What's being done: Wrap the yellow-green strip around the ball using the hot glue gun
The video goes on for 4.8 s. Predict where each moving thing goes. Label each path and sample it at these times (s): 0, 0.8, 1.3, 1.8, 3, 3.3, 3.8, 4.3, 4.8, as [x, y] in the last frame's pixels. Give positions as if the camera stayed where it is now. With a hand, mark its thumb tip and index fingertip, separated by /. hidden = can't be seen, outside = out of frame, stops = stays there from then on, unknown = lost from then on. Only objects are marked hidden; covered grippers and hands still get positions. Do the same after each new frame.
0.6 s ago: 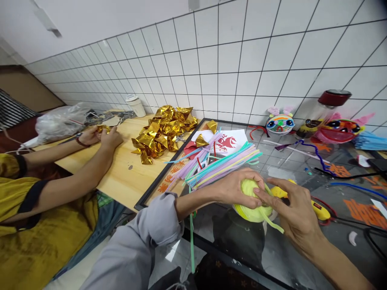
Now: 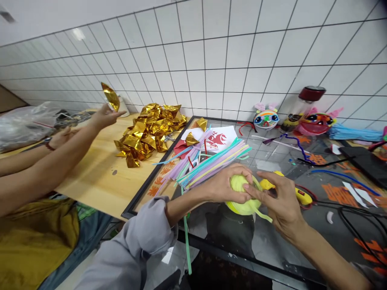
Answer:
left hand: [249, 199]/[252, 185] [249, 203]/[249, 179] [249, 202]/[249, 177] [247, 200]/[246, 177] [247, 201]/[248, 179] [245, 200]/[250, 180] [247, 201]/[248, 179] [248, 202]/[248, 177] [249, 202]/[248, 176]
right hand: [259, 191]/[244, 188] [257, 194]/[242, 189] [266, 188]/[246, 178] [272, 187]/[250, 178] [265, 193]/[247, 188] [258, 194]/[243, 189] [264, 194]/[247, 186] [271, 191]/[254, 179] [269, 192]/[252, 180]

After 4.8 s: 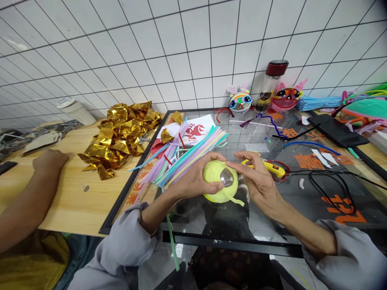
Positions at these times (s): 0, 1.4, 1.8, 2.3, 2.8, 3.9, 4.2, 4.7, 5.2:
left hand: [225, 188]/[224, 162] [224, 186]/[227, 162] [224, 187]/[224, 162] [222, 185]/[221, 165] [222, 185]/[221, 169] [223, 189]/[222, 173] [220, 190]/[218, 167] [221, 183]/[218, 167] [219, 175]/[218, 170]
right hand: [245, 174]/[225, 166] [235, 179]/[218, 177] [246, 173]/[226, 165] [238, 209]/[239, 195] [236, 183]/[232, 188] [226, 180]/[228, 169] [227, 182]/[218, 170] [227, 180]/[220, 169] [227, 178]/[223, 165]

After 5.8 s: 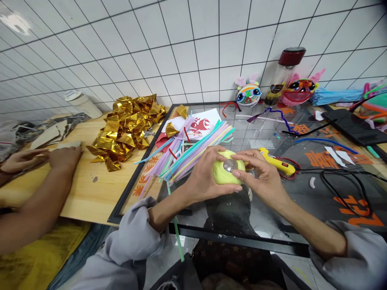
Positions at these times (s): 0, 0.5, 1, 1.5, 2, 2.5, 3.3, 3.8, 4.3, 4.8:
ball wrapped in yellow-green strip: [229, 169] [227, 169] [227, 169] [229, 170] [226, 168] [219, 161] [224, 163] stops
yellow hot glue gun: [276, 163] [276, 163] [276, 163] [276, 163] [276, 163] [259, 160] [261, 141] [258, 139] stops
left hand: [241, 192]/[227, 164] [238, 182]/[225, 163] [235, 182]/[227, 161] [236, 180]/[229, 160] [235, 174]/[226, 154] [224, 158]/[212, 148] [232, 167]/[220, 148] [233, 167]/[222, 147] stops
right hand: [232, 171]/[230, 159] [232, 172]/[231, 160] [234, 175]/[245, 181] [236, 156]/[238, 167] [228, 151]/[230, 160] [259, 169]/[268, 160] [259, 151]/[270, 144] [255, 148]/[266, 144] stops

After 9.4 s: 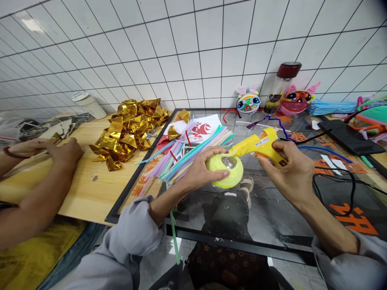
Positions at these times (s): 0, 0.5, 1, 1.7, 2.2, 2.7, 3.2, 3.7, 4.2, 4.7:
yellow hot glue gun: [258, 144] [259, 146] [261, 142] [264, 155] [261, 166] [264, 167] [271, 170] [284, 176] stops
left hand: [230, 174]/[228, 154] [229, 174]/[228, 153] [230, 172]/[228, 153] [226, 170]/[223, 152] [228, 172]/[225, 154] [231, 173]/[229, 155] [231, 176]/[231, 156] [232, 177]/[230, 156] [233, 179]/[232, 156] [219, 153]/[228, 156]
right hand: [257, 155]/[266, 150] [258, 156]/[267, 151] [261, 152]/[270, 148] [267, 160]/[274, 161] [261, 171]/[270, 168] [232, 159]/[226, 159] [235, 164]/[226, 168] [233, 165]/[227, 172] stops

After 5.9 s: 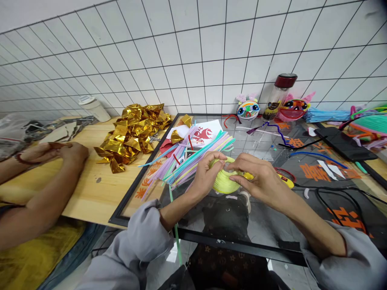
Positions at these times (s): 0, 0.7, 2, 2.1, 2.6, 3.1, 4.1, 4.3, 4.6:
right hand: [230, 175]/[225, 173] [232, 174]/[230, 175] [236, 172]/[224, 176] stops

